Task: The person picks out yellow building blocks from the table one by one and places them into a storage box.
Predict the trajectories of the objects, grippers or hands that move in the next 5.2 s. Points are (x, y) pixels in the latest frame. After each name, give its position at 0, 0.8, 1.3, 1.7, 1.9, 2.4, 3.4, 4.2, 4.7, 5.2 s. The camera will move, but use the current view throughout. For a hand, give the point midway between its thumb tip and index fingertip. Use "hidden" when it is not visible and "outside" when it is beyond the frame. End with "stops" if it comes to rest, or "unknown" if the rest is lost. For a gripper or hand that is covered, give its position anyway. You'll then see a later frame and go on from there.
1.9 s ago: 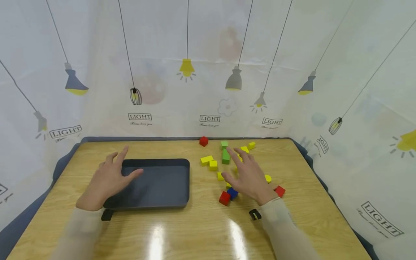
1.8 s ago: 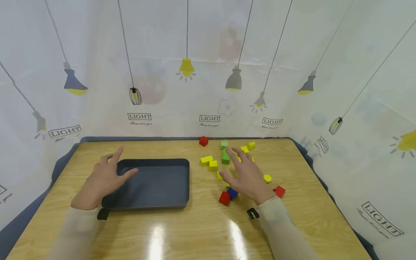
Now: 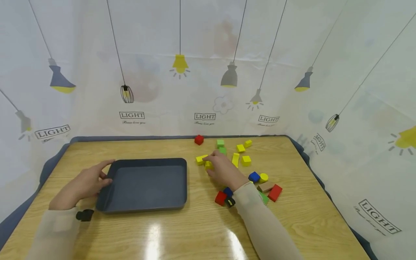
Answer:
yellow cube block: (209, 165) (207, 166) (181, 177) (169, 195) stops
right hand: (206, 164) (204, 166) (182, 176) (170, 192) (170, 190) (178, 179) (198, 157) (201, 160) (200, 159) (198, 156)

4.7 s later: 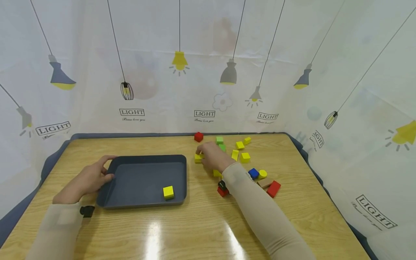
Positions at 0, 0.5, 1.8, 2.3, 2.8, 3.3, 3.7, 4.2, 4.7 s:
yellow rectangular block: (200, 158) (196, 155) (175, 160) (168, 175) (167, 181) stops
right hand: (200, 156) (197, 153) (178, 159) (171, 173) (169, 176) (174, 174) (187, 169) (211, 158) (228, 155)

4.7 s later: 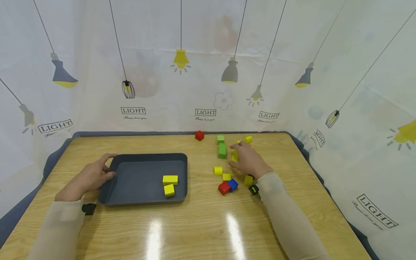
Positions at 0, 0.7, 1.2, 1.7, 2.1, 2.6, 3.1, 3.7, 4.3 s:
long yellow arch block: (235, 156) (235, 156) (235, 156) (232, 155) (229, 154) (217, 156) (203, 161) (187, 171) (181, 179)
right hand: (229, 154) (233, 155) (233, 156) (230, 154) (227, 153) (216, 154) (202, 160) (188, 169) (181, 177)

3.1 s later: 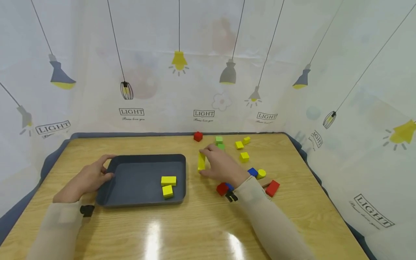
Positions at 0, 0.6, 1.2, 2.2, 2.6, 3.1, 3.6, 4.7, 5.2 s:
long yellow arch block: (202, 162) (185, 171) (180, 180) (180, 184) stops
right hand: (201, 160) (186, 169) (180, 178) (186, 173) (197, 169) (220, 158) (236, 154) stops

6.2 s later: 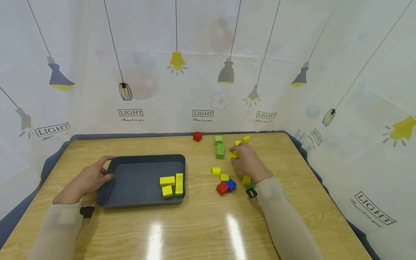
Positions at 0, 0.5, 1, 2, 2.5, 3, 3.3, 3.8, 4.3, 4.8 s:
yellow cube block: (234, 155) (225, 155) (214, 156) (180, 160) (171, 168) stops
right hand: (229, 154) (222, 155) (211, 155) (179, 160) (177, 163) (178, 163) (184, 162) (199, 158) (212, 152) (226, 148)

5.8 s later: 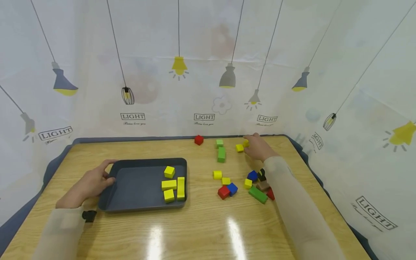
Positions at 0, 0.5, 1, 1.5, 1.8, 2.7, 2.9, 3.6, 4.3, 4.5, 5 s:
small narrow yellow block: (246, 144) (245, 144) (240, 144) (235, 144) (232, 144) (187, 161) (181, 166) (179, 172) stops
right hand: (243, 143) (241, 145) (246, 150) (241, 144) (231, 143) (189, 160) (182, 164) (188, 165) (208, 160) (214, 160) (219, 165)

